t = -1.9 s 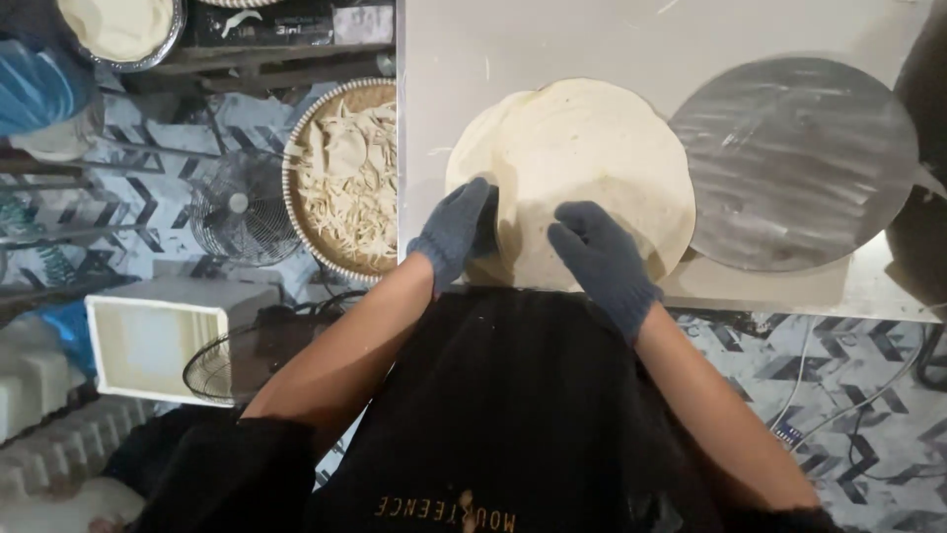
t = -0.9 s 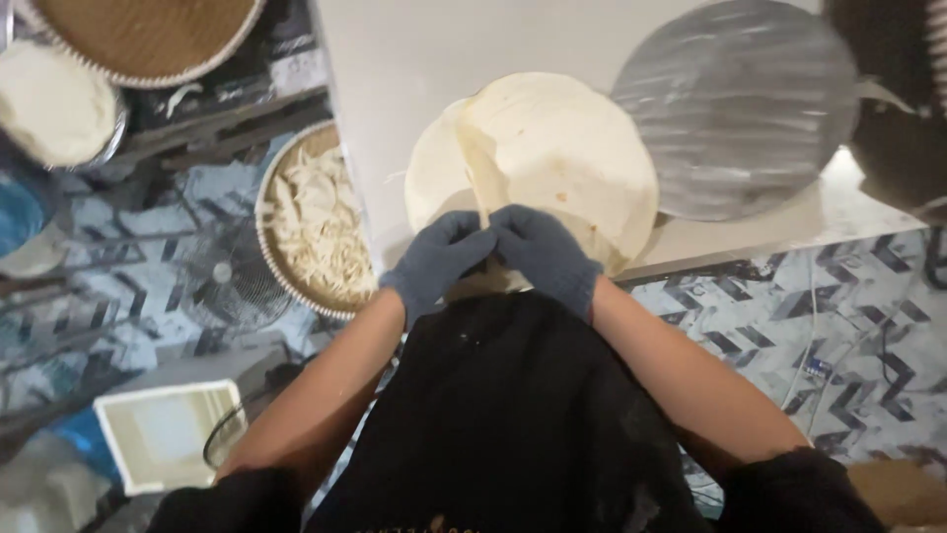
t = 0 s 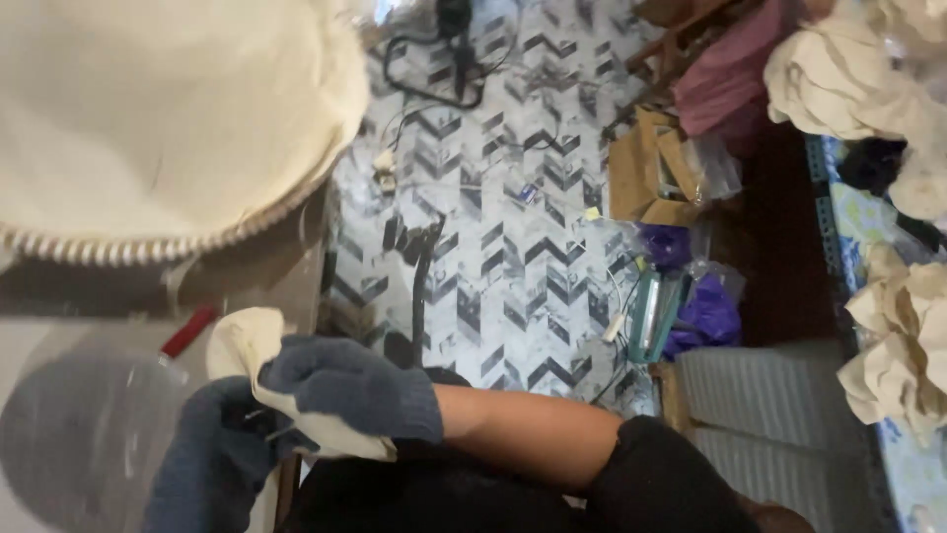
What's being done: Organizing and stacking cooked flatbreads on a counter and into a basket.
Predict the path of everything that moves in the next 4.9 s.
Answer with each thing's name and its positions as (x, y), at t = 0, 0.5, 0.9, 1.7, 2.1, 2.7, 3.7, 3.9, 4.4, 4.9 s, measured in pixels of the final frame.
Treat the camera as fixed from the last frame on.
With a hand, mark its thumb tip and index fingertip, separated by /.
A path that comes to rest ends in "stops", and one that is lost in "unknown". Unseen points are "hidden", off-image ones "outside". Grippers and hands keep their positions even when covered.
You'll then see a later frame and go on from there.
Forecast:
round flatbread with brown spots: (289, 388) (228, 373) outside outside outside outside outside outside outside outside
left hand: (238, 415)/(262, 399) (134, 444)/(156, 427) outside outside outside outside outside outside outside outside
right hand: (310, 389)/(292, 379) outside/(172, 515) (82, 475)/(59, 410) (104, 405)/(91, 358) (75, 530)/(59, 504) outside outside outside outside outside

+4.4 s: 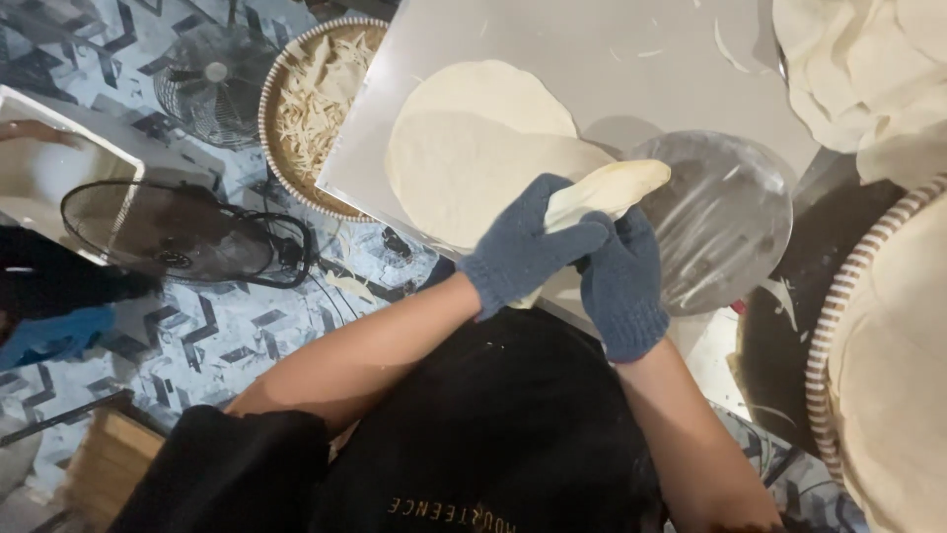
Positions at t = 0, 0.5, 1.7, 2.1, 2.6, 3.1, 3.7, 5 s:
round flatbread with brown spots: (595, 204) (603, 171) (642, 194) (641, 186) (635, 210) (619, 177) (596, 209) (753, 236)
left hand: (597, 229)/(580, 202) (581, 171)/(573, 162) (621, 172)/(623, 170) (651, 172)/(645, 145) (646, 175)/(648, 168) (586, 180)/(603, 165) (566, 202)/(554, 172) (213, 93)/(257, 82)
right hand: (597, 215)/(590, 193) (616, 200)/(610, 190) (664, 184)/(660, 181) (664, 181)/(664, 165) (678, 162)/(661, 149) (722, 165)/(637, 135) (611, 197)/(600, 174) (846, 242)/(803, 225)

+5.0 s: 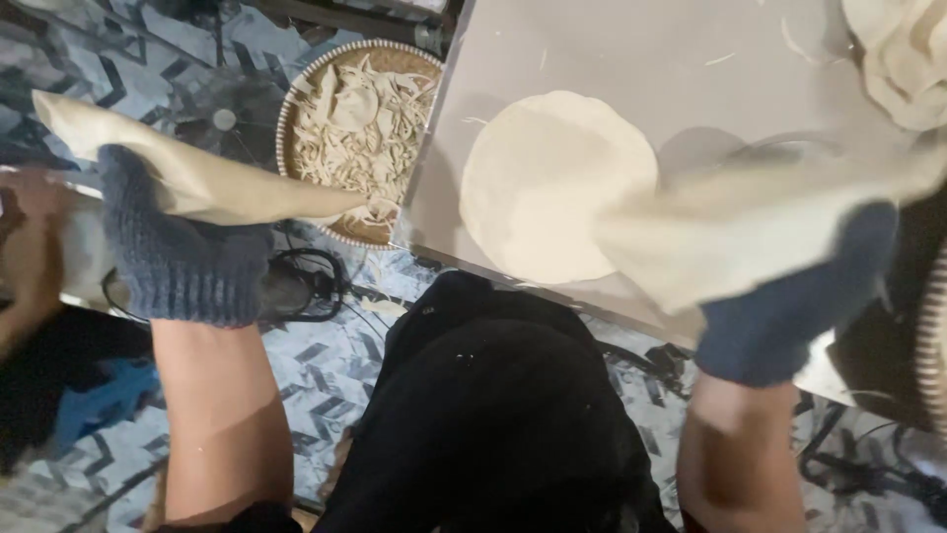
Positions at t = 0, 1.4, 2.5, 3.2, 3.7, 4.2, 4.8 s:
round flatbread with brown spots: (762, 230) (693, 182) (704, 225) (825, 332) (901, 287) (662, 168) (666, 165)
plain pale round flatbread: (192, 175) (634, 163) (616, 219) (536, 183) (329, 80) (412, 137) (517, 174)
left hand: (146, 173)/(194, 144) (577, 165)/(622, 175) (614, 246)/(609, 236) (466, 85)/(461, 84) (359, 71)/(358, 72) (345, 53)/(348, 52) (565, 102)/(555, 83)
right hand: (871, 228)/(819, 215) (590, 242)/(641, 177) (636, 239)/(624, 214) (780, 248)/(736, 209) (935, 228)/(891, 235) (696, 217)/(685, 215) (679, 221)/(708, 204)

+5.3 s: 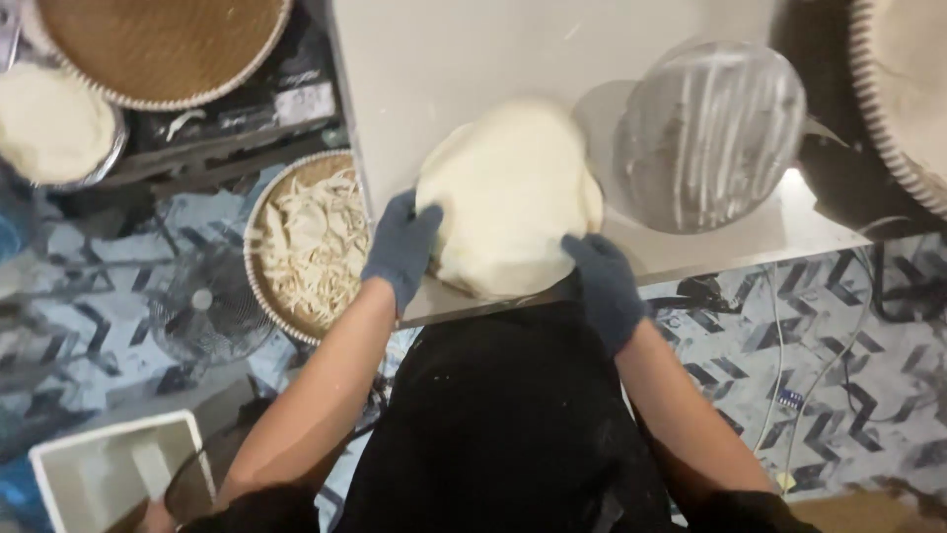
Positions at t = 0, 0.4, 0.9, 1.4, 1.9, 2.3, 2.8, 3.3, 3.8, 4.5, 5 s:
plain pale round flatbread: (506, 200) (488, 219) (491, 149) (513, 154) (501, 146) (501, 146) (501, 146) (501, 146) (501, 146) (501, 146) (521, 160)
left hand: (436, 208)/(431, 196) (420, 245)/(403, 235) (487, 182)/(506, 152) (453, 228)/(439, 223) (473, 223)/(457, 200) (472, 219)/(467, 201) (472, 219)/(473, 202) (475, 225)/(483, 200) (484, 219)/(489, 205) (490, 239)/(495, 218) (492, 235)/(493, 217)
right hand: (569, 240)/(559, 245) (556, 245)/(554, 258) (489, 259)/(497, 240) (525, 253)/(528, 232) (508, 221)/(517, 223) (502, 224)/(509, 215) (507, 238)/(510, 228) (511, 238)/(514, 229) (513, 245)/(517, 230) (525, 250)/(528, 233) (531, 238)/(534, 234)

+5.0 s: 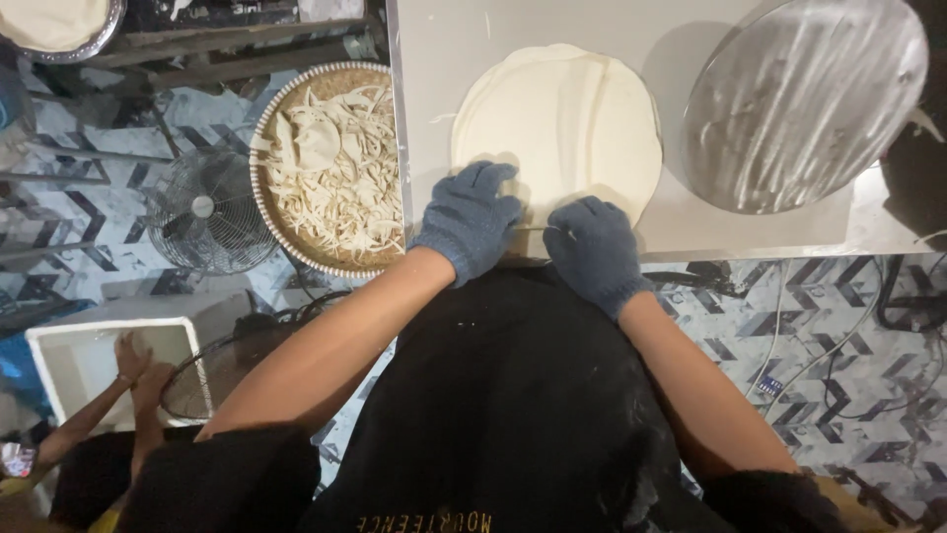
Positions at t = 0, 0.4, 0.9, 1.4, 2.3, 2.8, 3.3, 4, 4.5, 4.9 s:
plain pale round flatbread: (556, 148) (561, 143) (556, 143) (555, 130) (525, 164) (525, 170) (519, 172) (519, 174) (514, 195) (544, 199)
left hand: (513, 226)/(514, 209) (510, 226)/(513, 195) (512, 220)/(511, 197) (519, 211)/(524, 181) (463, 144)/(449, 105) (442, 174)/(417, 125) (427, 178)/(406, 137) (413, 184)/(392, 147) (401, 209)/(381, 177) (374, 178)/(348, 166)
right hand: (552, 231)/(556, 228) (550, 236)/(558, 230) (547, 245)/(554, 237) (567, 228)/(567, 223) (591, 181)/(622, 146) (534, 217)/(551, 188) (523, 232)/(523, 210) (523, 230)/(518, 215) (557, 242)/(556, 241) (640, 271)/(649, 256)

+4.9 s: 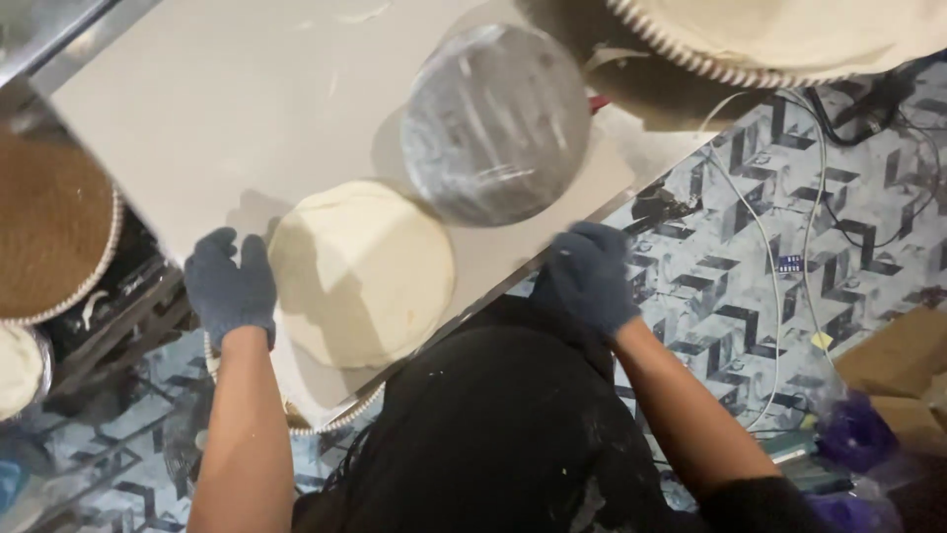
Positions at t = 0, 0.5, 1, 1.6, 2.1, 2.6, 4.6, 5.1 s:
smooth pale flatbread: hidden hidden outside outside outside (529, 223) (298, 55) (298, 55)
left hand: (255, 241)/(227, 238) outside outside outside (421, 92)/(433, 98) (425, 193)/(431, 176) unknown
right hand: (557, 257)/(560, 240) (730, 326)/(744, 320) (781, 254)/(800, 245) outside outside (665, 191)/(639, 173) (787, 4)/outside (810, 1)/(820, 2)

